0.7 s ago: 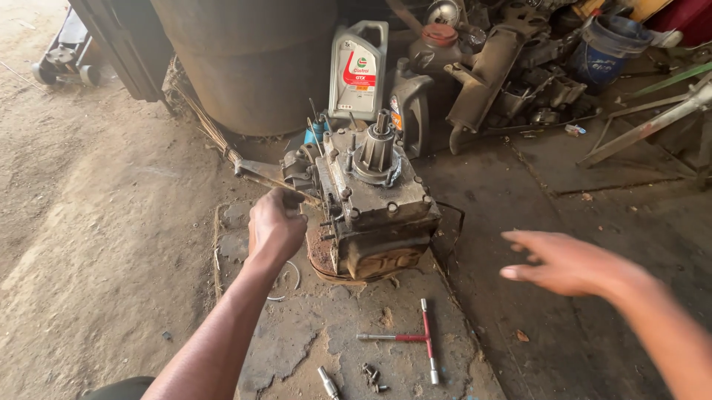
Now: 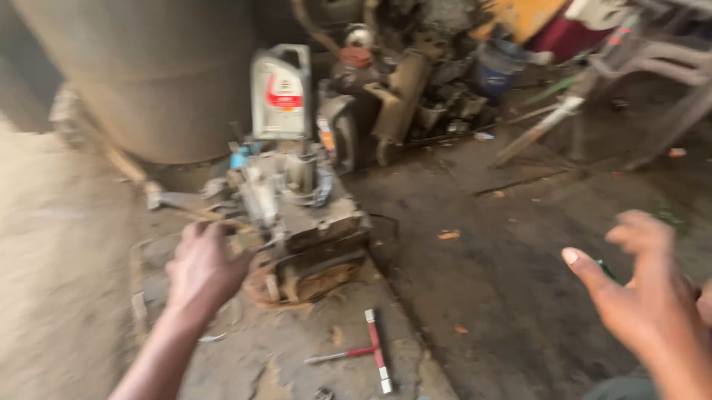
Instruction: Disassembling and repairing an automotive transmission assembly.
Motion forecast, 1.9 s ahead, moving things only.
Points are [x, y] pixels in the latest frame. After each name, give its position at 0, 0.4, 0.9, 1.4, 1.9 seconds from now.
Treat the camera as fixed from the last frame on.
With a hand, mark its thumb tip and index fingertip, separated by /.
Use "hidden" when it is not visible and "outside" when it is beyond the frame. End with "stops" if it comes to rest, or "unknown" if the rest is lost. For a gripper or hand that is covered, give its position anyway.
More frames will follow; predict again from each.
screwdriver with green handle and yellow shaft: hidden [490, 224] [356, 167] [345, 155] [320, 132]
left hand: [255, 251]/[231, 226] [253, 257]/[250, 243] [242, 265]/[265, 245] [249, 265]/[270, 253] [257, 253]/[259, 266]
right hand: [580, 252]/[632, 229] [552, 190]/[552, 197] [415, 63]/[404, 113] [385, 54]/[377, 87] [333, 2]/[329, 44]

